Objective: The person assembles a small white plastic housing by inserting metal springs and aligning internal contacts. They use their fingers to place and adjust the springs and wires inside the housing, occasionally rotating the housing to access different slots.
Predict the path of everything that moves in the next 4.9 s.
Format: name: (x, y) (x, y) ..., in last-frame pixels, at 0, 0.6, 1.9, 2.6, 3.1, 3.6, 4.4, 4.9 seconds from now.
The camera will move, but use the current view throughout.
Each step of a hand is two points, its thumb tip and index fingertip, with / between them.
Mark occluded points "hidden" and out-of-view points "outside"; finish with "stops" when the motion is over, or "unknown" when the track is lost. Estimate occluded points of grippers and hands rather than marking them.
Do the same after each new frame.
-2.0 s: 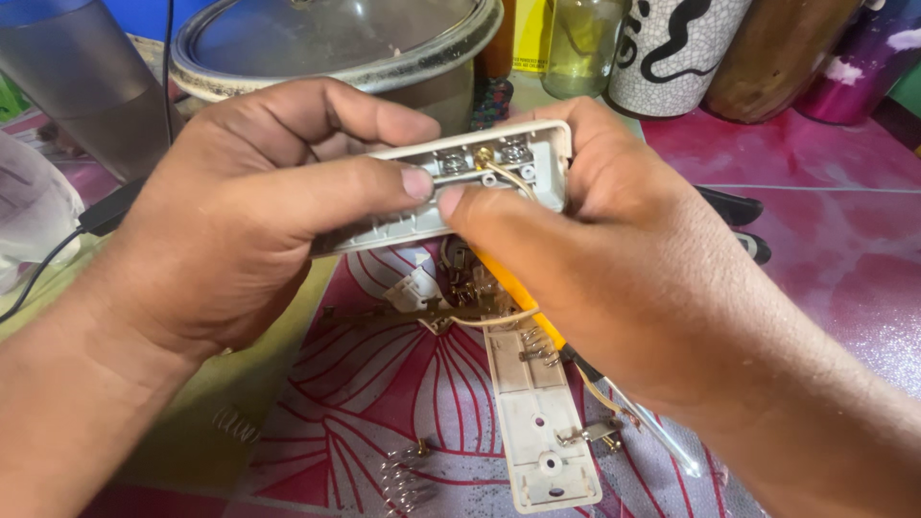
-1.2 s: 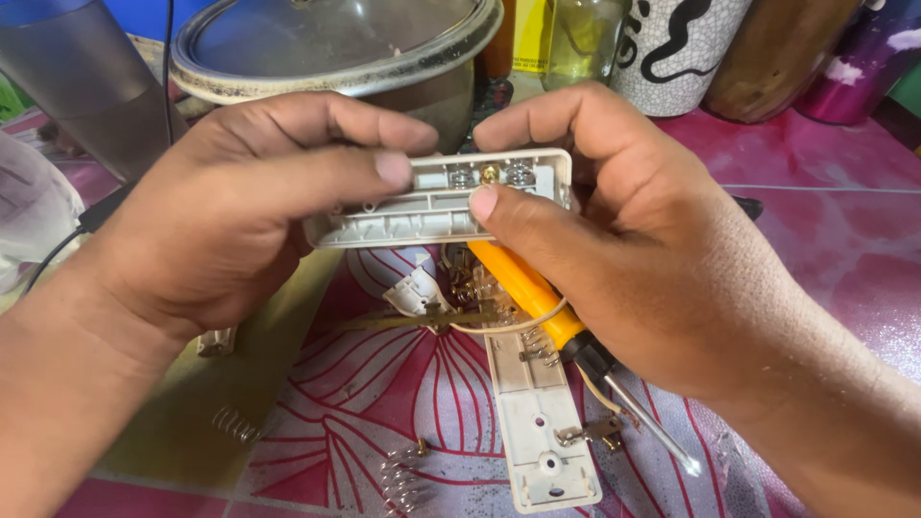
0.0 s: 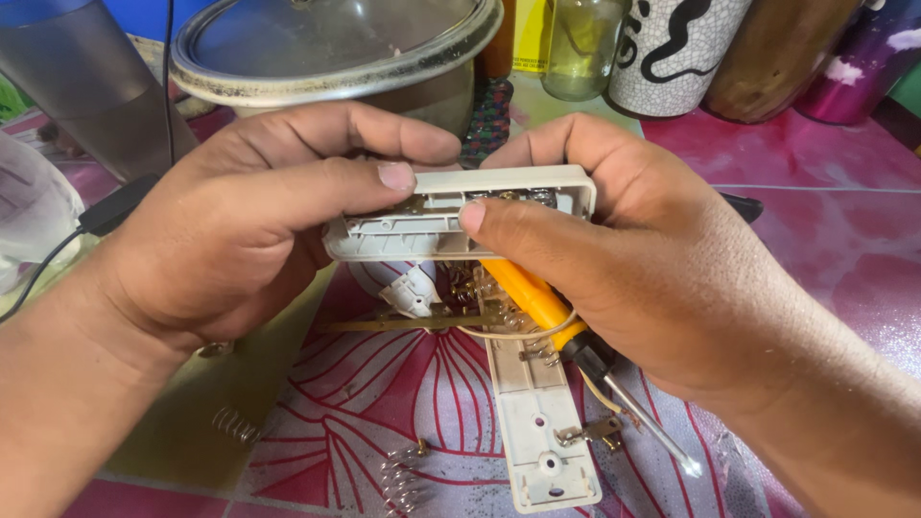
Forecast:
white plastic housing: (458, 213) (454, 215) (408, 248) (396, 244) (407, 240) (407, 239) (410, 242) (410, 253)
metal coil spring: (401, 463) (401, 463) (401, 463) (401, 463) hidden hidden (433, 426) (414, 229)
metal coil spring: (407, 494) (407, 494) (407, 494) (407, 494) (398, 474) (372, 430) stops
left hand: (384, 179)/(440, 157) (388, 165)/(434, 166) (357, 185)/(417, 192) (371, 196)/(432, 191) (373, 197)/(434, 195) (374, 195)/(435, 193) (377, 194)/(436, 192) (386, 193)/(436, 194)
right hand: (484, 219)/(485, 200) (487, 210)/(487, 183) (421, 316)/(422, 192) (367, 451)/(384, 427) (427, 515)/(403, 455) (409, 471)/(397, 420) (421, 486)/(450, 434) (434, 278)/(431, 233)

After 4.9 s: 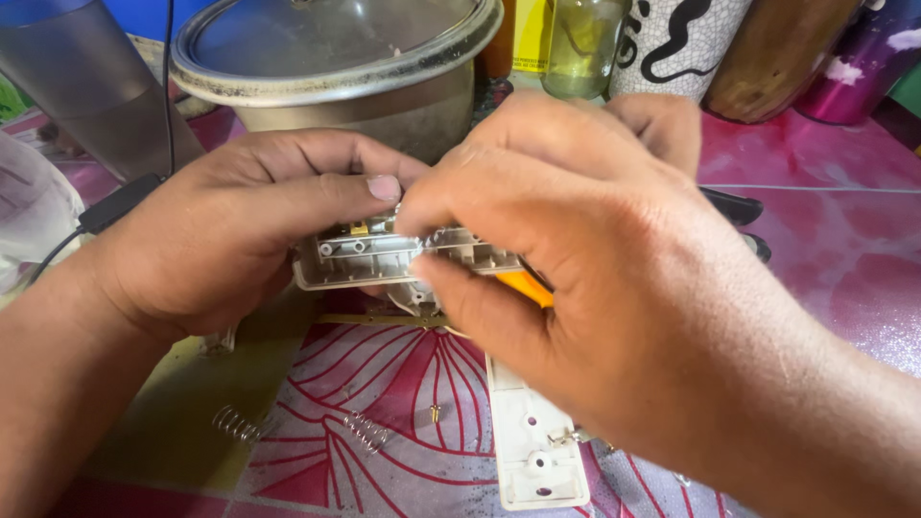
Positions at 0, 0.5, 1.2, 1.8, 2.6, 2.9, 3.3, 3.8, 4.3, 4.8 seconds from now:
white plastic housing: (406, 252) (423, 248) (421, 254) (418, 254) (426, 238) (433, 234) (433, 234) (433, 231) (445, 225) (447, 226)
metal coil spring: (409, 227) (451, 216) (427, 222) (433, 227) (430, 217) (438, 208) (441, 213) (442, 211) (459, 191) (463, 192)
left hand: (381, 191)/(431, 192) (389, 182)/(422, 205) (400, 194)/(438, 202) (395, 181)/(429, 195) (364, 159)/(449, 173) (360, 236)/(454, 183) (368, 260)/(459, 185) (365, 255)/(459, 179) (352, 251)/(454, 178) (352, 252)/(452, 181)
right hand: (428, 277)/(424, 231) (455, 246)/(449, 186) (444, 255)/(438, 196) (449, 253)/(436, 214) (439, 242)/(446, 220) (450, 240)/(452, 201) (451, 245)/(452, 208) (455, 247)/(457, 198) (471, 222)/(491, 170) (471, 222)/(485, 171)

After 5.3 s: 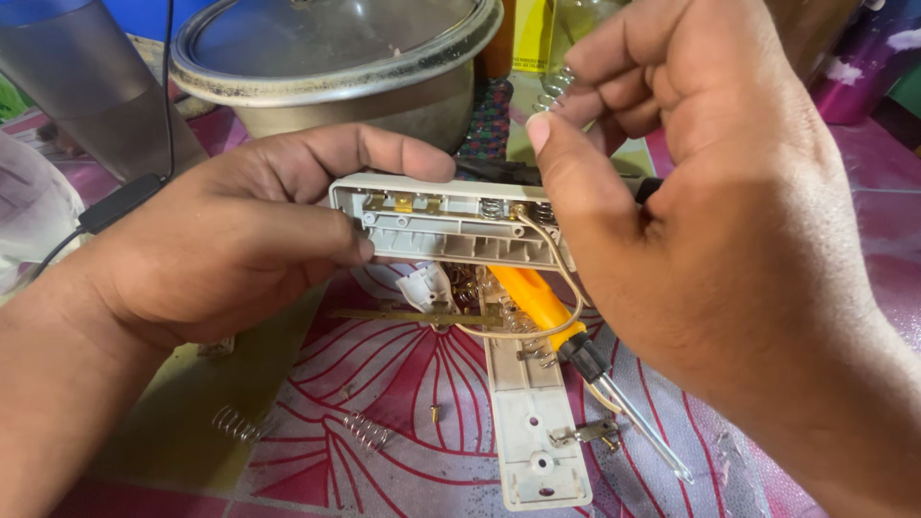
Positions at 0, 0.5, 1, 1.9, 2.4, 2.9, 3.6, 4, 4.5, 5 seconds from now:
metal coil spring: (554, 89) (535, 108) (510, 121) (553, 82) (574, 79) (564, 84) (541, 91) (512, 120) (469, 189) (453, 197)
left hand: (361, 251)/(446, 182) (348, 243)/(441, 185) (339, 228)/(426, 161) (366, 251)/(429, 158) (359, 253)/(427, 169) (356, 251)/(422, 169) (346, 244)/(407, 163) (351, 251)/(422, 169) (376, 258)/(443, 170) (390, 263)/(452, 166)
right hand: (557, 122)/(598, 79) (524, 136)/(570, 88) (514, 167)/(554, 107) (569, 126)/(608, 79) (567, 108)/(606, 72) (563, 113)/(595, 79) (548, 130)/(565, 87) (515, 157)/(554, 108) (480, 231)/(489, 180) (470, 233)/(462, 184)

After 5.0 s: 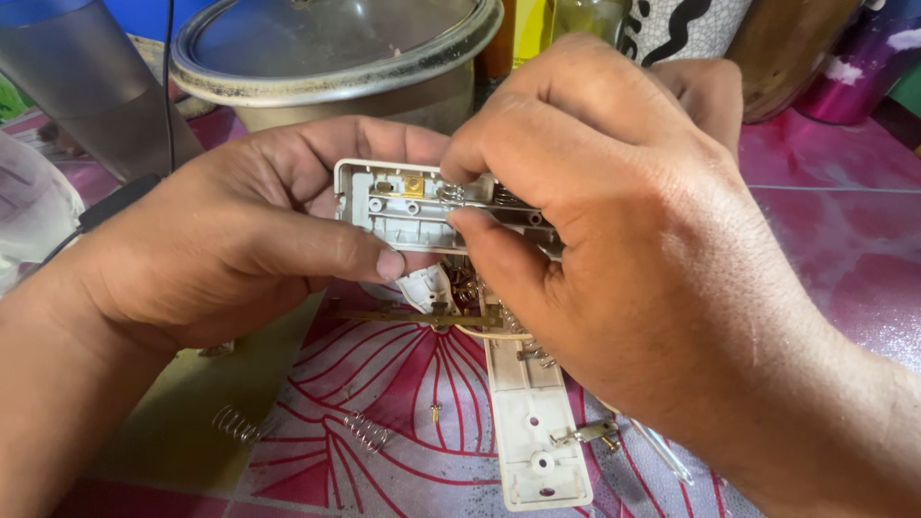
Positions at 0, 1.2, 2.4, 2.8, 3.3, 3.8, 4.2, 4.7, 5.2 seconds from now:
white plastic housing: (443, 211) (436, 192) (438, 196) (448, 206) (435, 187) (433, 180) (437, 191) (431, 196) (429, 196)
metal coil spring: (452, 194) hidden (445, 173) (451, 187) hidden hidden hidden hidden hidden
left hand: (388, 261)/(450, 163) (396, 244)/(454, 154) (397, 247)/(463, 157) (408, 256)/(462, 165) (401, 238)/(455, 148) (403, 225)/(449, 137) (398, 241)/(448, 147) (392, 243)/(450, 157) (397, 241)/(444, 156)
right hand: (469, 230)/(461, 181) (467, 188)/(455, 183) (461, 180)/(471, 186) (473, 192)/(477, 195) (485, 225)/(465, 211) (490, 225)/(480, 207) (490, 231)/(490, 232) (486, 228)/(475, 221) (468, 227)/(457, 216)

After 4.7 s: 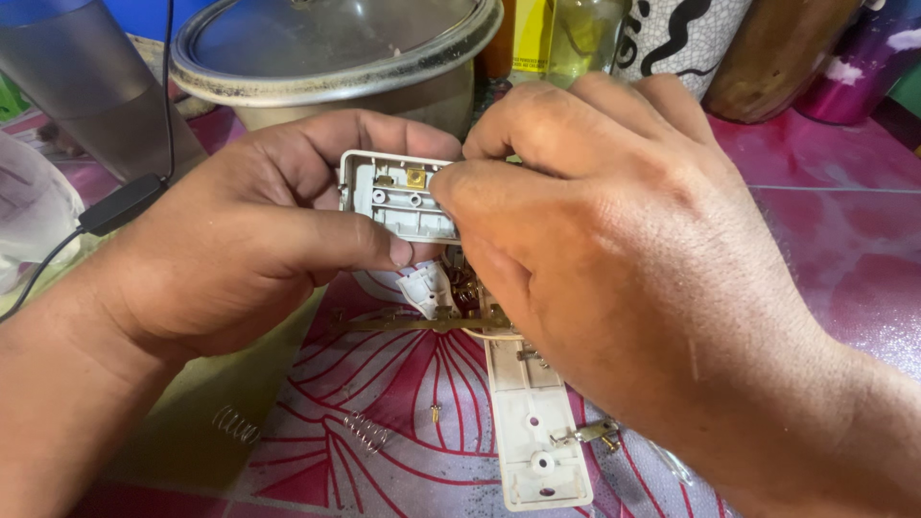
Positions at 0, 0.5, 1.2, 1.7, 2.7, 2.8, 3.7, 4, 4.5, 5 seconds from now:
white plastic housing: (430, 200) (428, 200) (435, 203) (448, 209) (455, 201) (455, 201) (455, 216) (454, 218) (457, 222) (474, 206)
metal coil spring: hidden hidden (416, 182) (404, 189) hidden hidden (409, 217) (411, 217) (416, 211) (434, 182)
left hand: (391, 246)/(449, 161) (396, 244)/(443, 160) (372, 212)/(415, 152) (365, 217)/(397, 159) (409, 203)/(428, 154) (406, 203)/(421, 155) (409, 247)/(437, 176) (407, 247)/(439, 174) (405, 245)/(440, 167) (402, 219)/(429, 155)
right hand: (484, 232)/(474, 225) (467, 230)/(456, 220) (482, 239)/(476, 188) (503, 231)/(519, 155) (498, 200)/(489, 190) (501, 201)/(491, 188) (497, 210)/(487, 196) (497, 207)/(487, 196) (504, 203)/(489, 200) (534, 172)/(516, 173)

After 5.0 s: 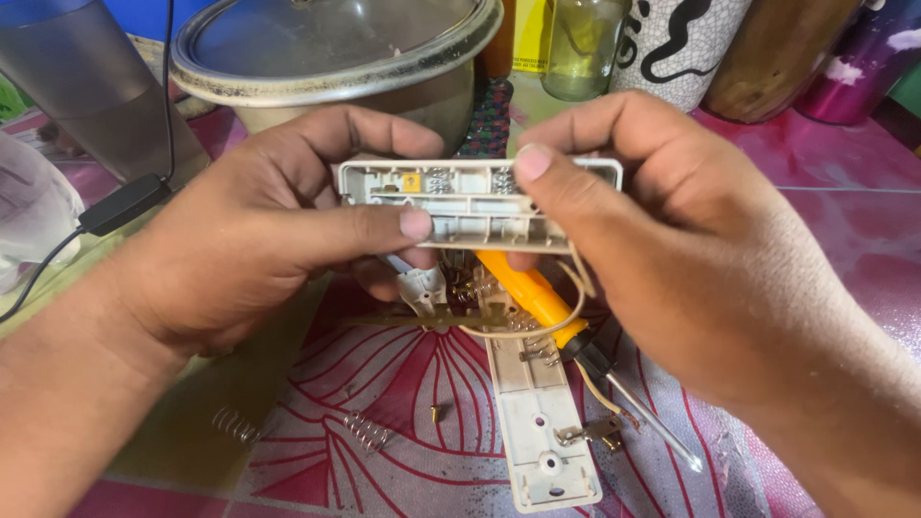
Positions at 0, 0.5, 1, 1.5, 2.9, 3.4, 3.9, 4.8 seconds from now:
white plastic housing: (479, 206) (487, 202) (480, 200) (468, 189) (466, 196) (534, 137) (559, 98) (515, 125)
metal coil spring: (439, 181) (448, 182) (437, 186) (431, 167) (427, 172) (494, 109) (528, 68) (476, 98)
yellow-handled screwdriver: (567, 328) (567, 328) (567, 328) (567, 328) (567, 328) (567, 328) (567, 328) (579, 348)
left hand: (407, 219)/(434, 155) (369, 140)/(437, 169) (365, 136)/(431, 159) (342, 111)/(412, 143) (343, 118)/(403, 148) (372, 138)/(411, 183) (340, 108)/(419, 144) (455, 295)/(514, 238)
right hand: (540, 172)/(521, 172) (556, 161)/(526, 164) (549, 160)/(516, 153) (577, 139)/(557, 81) (608, 103)/(532, 129) (728, 51)/(661, 85) (771, 35)/(679, 79) (716, 6)/(625, 66)

